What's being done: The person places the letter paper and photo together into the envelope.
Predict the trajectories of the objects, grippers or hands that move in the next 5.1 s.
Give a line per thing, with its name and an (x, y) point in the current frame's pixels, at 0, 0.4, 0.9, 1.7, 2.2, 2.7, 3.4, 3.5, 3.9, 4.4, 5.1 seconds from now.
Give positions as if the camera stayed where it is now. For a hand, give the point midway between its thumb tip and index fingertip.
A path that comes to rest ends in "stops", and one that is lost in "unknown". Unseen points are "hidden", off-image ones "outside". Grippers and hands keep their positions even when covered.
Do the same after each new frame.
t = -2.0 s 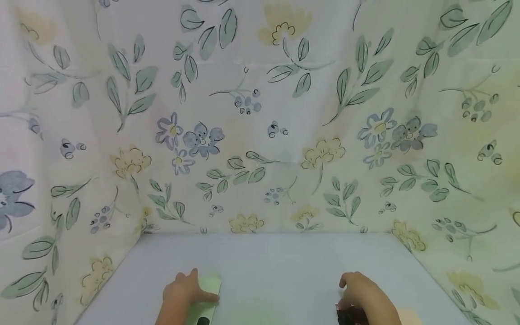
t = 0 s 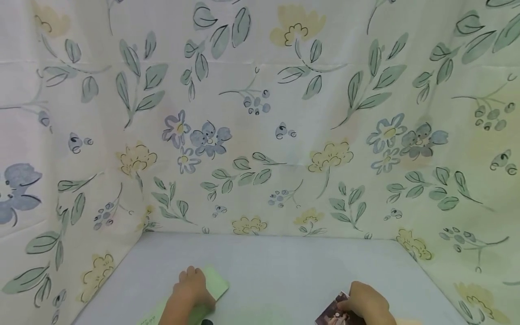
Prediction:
light green envelope: (187, 302) (181, 299) (188, 296) (204, 292) (205, 292) (206, 292) (208, 291) (208, 291) (210, 289) stops
glossy photo: (340, 313) (339, 311) (340, 307) (339, 303) (333, 298) (325, 291) (312, 291) (311, 290) (304, 286) (294, 285) (283, 283)
left hand: (204, 295) (206, 290) (210, 290) (226, 292) (228, 293) (229, 293) (231, 292) (232, 292) (234, 290) stops
right hand: (346, 309) (352, 299) (355, 291) (355, 286) (351, 285) (343, 284) (330, 284) (329, 284) (323, 283) (313, 281) (303, 281)

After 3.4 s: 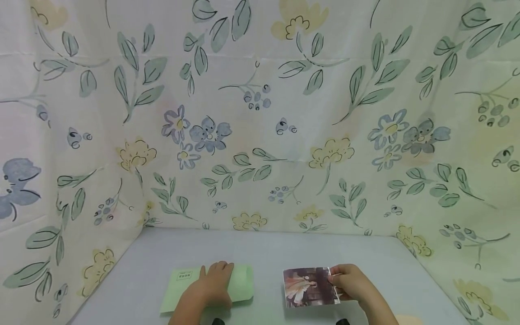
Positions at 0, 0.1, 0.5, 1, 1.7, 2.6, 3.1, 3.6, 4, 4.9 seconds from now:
glossy photo: (311, 287) (310, 286) (304, 282) (293, 281) (282, 279) (278, 279) (278, 280) (278, 282) (278, 282) (272, 281)
right hand: (329, 281) (329, 280) (322, 279) (312, 278) (303, 277) (298, 275) (296, 275) (296, 279) (295, 275) (294, 273)

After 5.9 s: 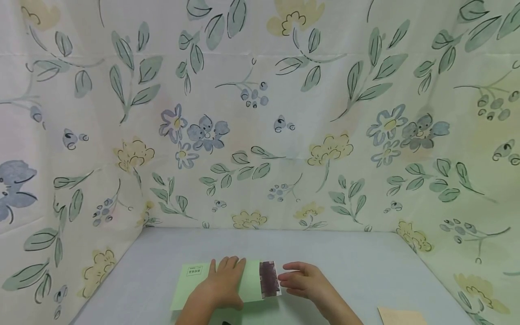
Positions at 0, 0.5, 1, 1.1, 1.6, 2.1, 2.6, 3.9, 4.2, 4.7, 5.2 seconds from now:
light green envelope: (220, 283) (220, 283) (221, 283) (222, 283) (224, 283) (226, 284) (231, 287) (242, 292) (240, 293) (237, 292) (236, 293)
left hand: (242, 286) (242, 286) (244, 287) (245, 287) (247, 287) (250, 289) (257, 295) (272, 306) (267, 302) (262, 298) (259, 297)
right hand: (285, 275) (281, 277) (278, 278) (277, 279) (275, 280) (274, 279) (276, 278) (271, 280) (278, 277) (285, 276) (294, 275)

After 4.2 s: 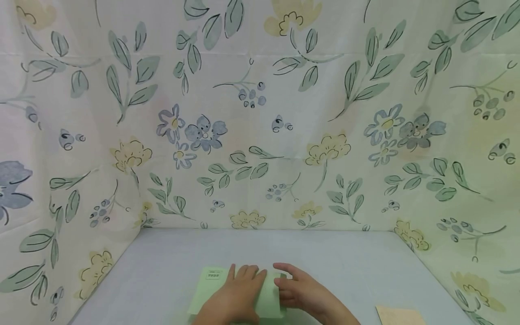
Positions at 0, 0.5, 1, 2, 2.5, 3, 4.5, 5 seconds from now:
left hand: (265, 302) (260, 298) (258, 297) (256, 297) stops
right hand: (276, 277) (283, 276) (292, 274) (310, 276) (323, 276) (340, 278) unknown

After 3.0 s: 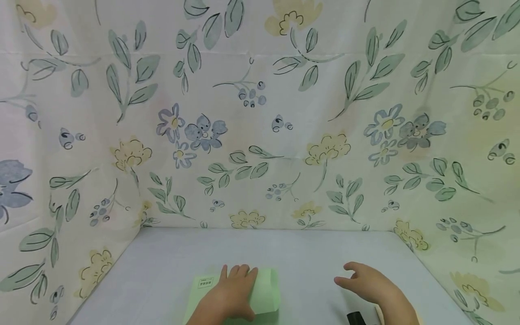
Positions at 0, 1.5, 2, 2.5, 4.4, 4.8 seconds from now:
beige letter paper: (400, 317) (400, 317) (400, 317) hidden hidden (377, 304)

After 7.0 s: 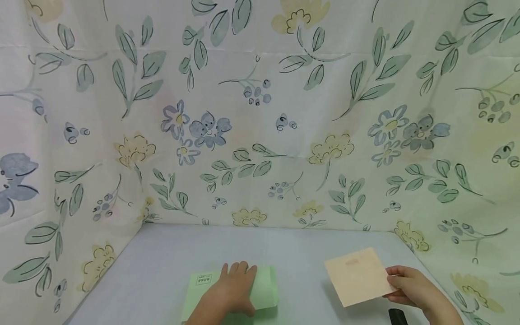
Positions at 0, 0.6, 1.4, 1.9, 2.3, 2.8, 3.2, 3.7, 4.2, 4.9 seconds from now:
beige letter paper: (359, 276) (352, 271) (341, 272) (335, 272) (326, 271) (317, 271) (312, 272) (308, 270) (302, 270) (299, 274)
right hand: (388, 279) (382, 282) (370, 276) (363, 275) (354, 273) (344, 271) (339, 271) (334, 271) (327, 272) (322, 280)

